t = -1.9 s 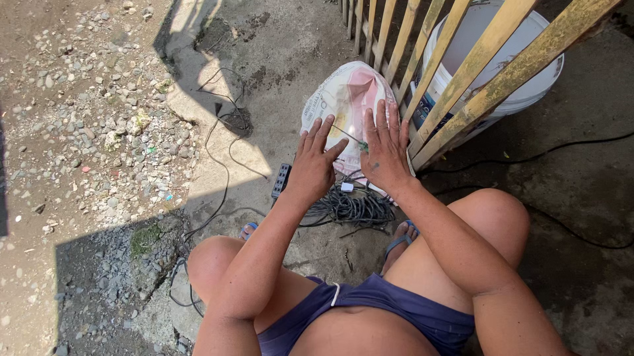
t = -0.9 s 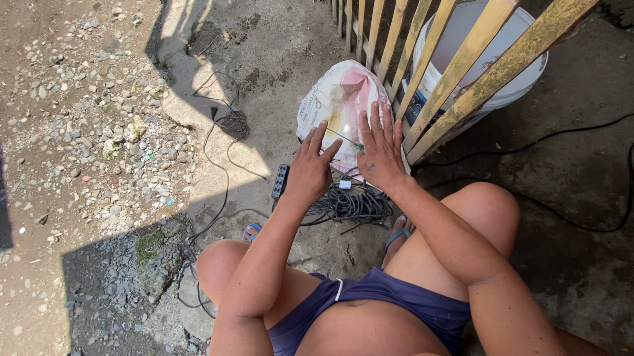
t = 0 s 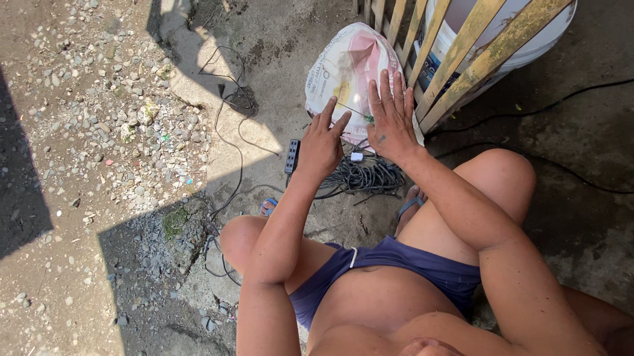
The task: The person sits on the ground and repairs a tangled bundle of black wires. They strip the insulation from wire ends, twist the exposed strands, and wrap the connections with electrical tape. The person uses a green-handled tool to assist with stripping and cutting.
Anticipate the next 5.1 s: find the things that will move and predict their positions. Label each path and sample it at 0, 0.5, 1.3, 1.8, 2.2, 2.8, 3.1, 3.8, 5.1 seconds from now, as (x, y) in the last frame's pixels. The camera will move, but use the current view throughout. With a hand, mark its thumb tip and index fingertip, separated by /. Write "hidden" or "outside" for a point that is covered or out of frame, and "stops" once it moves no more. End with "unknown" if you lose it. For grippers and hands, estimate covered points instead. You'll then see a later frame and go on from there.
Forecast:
green-handled knife: (364, 116) (364, 116) (368, 121) (389, 111) (402, 105) (400, 105) (400, 120) (407, 91) (363, 115)
left hand: (337, 137)/(348, 112) (333, 137)/(340, 108) (338, 138)/(341, 112) (363, 135)/(359, 126) (363, 131)/(368, 129) (360, 134)/(362, 132) (362, 133)/(363, 136) (358, 136)/(361, 139) (358, 143)/(363, 148)
right hand: (373, 125)/(372, 79) (373, 125)/(372, 81) (352, 153)/(347, 124) (368, 127)/(370, 124) (379, 122)/(376, 121) (378, 126)/(377, 125) (378, 134)/(378, 124) (397, 100)/(402, 96) (374, 140)/(376, 132)

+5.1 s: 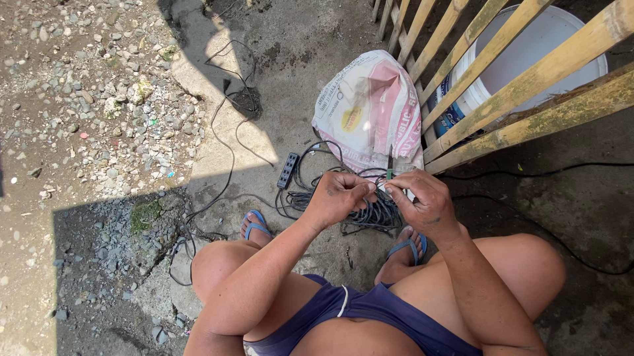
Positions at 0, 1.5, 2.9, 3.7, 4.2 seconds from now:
left hand: (370, 186)/(374, 191) (374, 186)/(377, 189) (366, 159)/(366, 164) (366, 172)/(368, 176) (370, 178)/(368, 181)
right hand: (389, 189)/(393, 182) (392, 181)/(388, 178) (380, 158)/(381, 151) (383, 170)/(375, 157) (384, 175)/(380, 165)

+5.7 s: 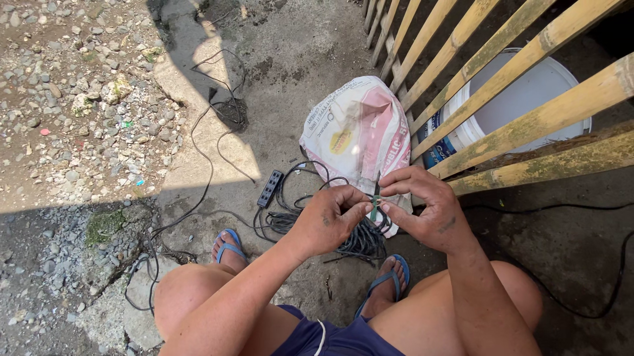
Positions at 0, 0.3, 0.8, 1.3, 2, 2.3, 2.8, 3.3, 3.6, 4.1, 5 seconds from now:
tangled black wire bundle: (355, 235) (353, 236) (332, 222) (352, 228) (361, 231) (360, 231) (362, 230) (361, 229) (362, 230) stops
right hand: (387, 207)/(388, 194) (393, 207)/(387, 207) (395, 199)/(390, 198) (405, 190)/(398, 184) (390, 199)/(390, 192) (389, 201)/(387, 200) (393, 203)/(384, 194) (387, 203)/(382, 200) (385, 202)/(381, 197) (382, 201)/(381, 197) (388, 212)/(388, 204)

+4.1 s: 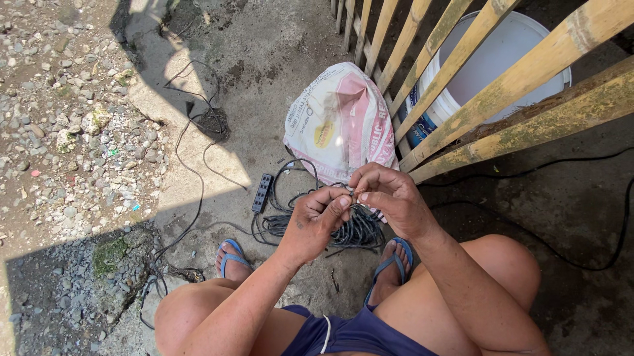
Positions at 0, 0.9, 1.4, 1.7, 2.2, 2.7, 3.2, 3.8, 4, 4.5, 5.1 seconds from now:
left hand: (347, 199)/(354, 202) (355, 208)/(359, 213) (355, 207)/(359, 211) (355, 207)/(360, 213) (354, 209)/(360, 215) (356, 213)/(357, 217) (343, 199)/(348, 204) (349, 206)/(350, 210) (349, 207)/(352, 209) (351, 220)/(353, 207) (346, 214)/(346, 210)
right hand: (364, 198)/(362, 195) (371, 209)/(369, 201) (371, 206)/(370, 201) (375, 210)/(367, 194) (372, 208)/(362, 201) (372, 215)/(372, 213) (373, 215)/(371, 191) (364, 211)/(363, 200) (364, 209)/(364, 197) (367, 211)/(366, 215) (359, 223)/(367, 199)

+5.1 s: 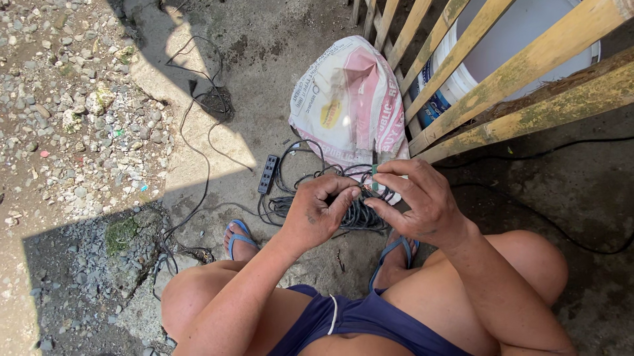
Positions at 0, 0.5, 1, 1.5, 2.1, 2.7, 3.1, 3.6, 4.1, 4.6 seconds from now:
tangled black wire bundle: (353, 213) (351, 208) (351, 210) (351, 207) (351, 210) (352, 208) (347, 206) (347, 205) (331, 190) (338, 199)
left hand: (355, 193)/(355, 189) (361, 201)/(359, 189) (356, 190)/(355, 186) (348, 182)/(348, 178) (354, 190)/(363, 193) (358, 194)/(364, 198) (360, 196)/(361, 191) (361, 196)/(363, 193) (365, 197)/(366, 188) (363, 196)/(365, 195)
right hand: (369, 202)/(378, 177) (376, 194)/(375, 192) (367, 192)/(374, 178) (389, 176)/(381, 167) (373, 195)/(373, 186) (375, 197)/(378, 183) (375, 195)/(369, 199) (369, 197)/(375, 175) (377, 200)/(370, 190) (377, 194)/(380, 182)

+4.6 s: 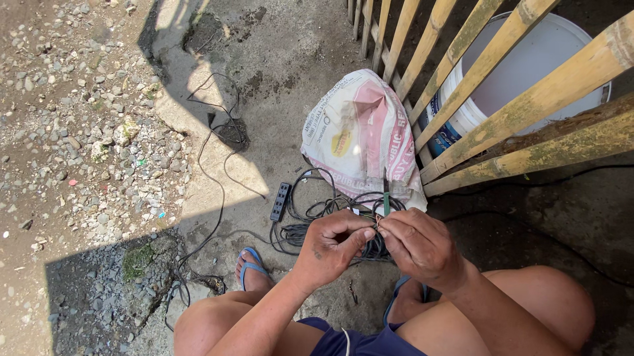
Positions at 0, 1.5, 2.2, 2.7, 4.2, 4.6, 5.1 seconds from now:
tangled black wire bundle: (345, 236) (336, 223) (335, 223) (335, 225) (330, 223) (334, 232) (328, 227)
left hand: (370, 234)/(372, 233) (372, 240)/(375, 228) (373, 239)/(373, 228) (373, 243)/(373, 238) (366, 238)/(366, 229) (362, 242)/(356, 240) (364, 241)/(363, 236)
right hand: (384, 233)/(387, 222) (387, 226)/(384, 235) (384, 224)/(378, 235) (388, 239)/(387, 237) (378, 228)/(374, 229) (372, 240)/(370, 222) (373, 224)/(373, 235)

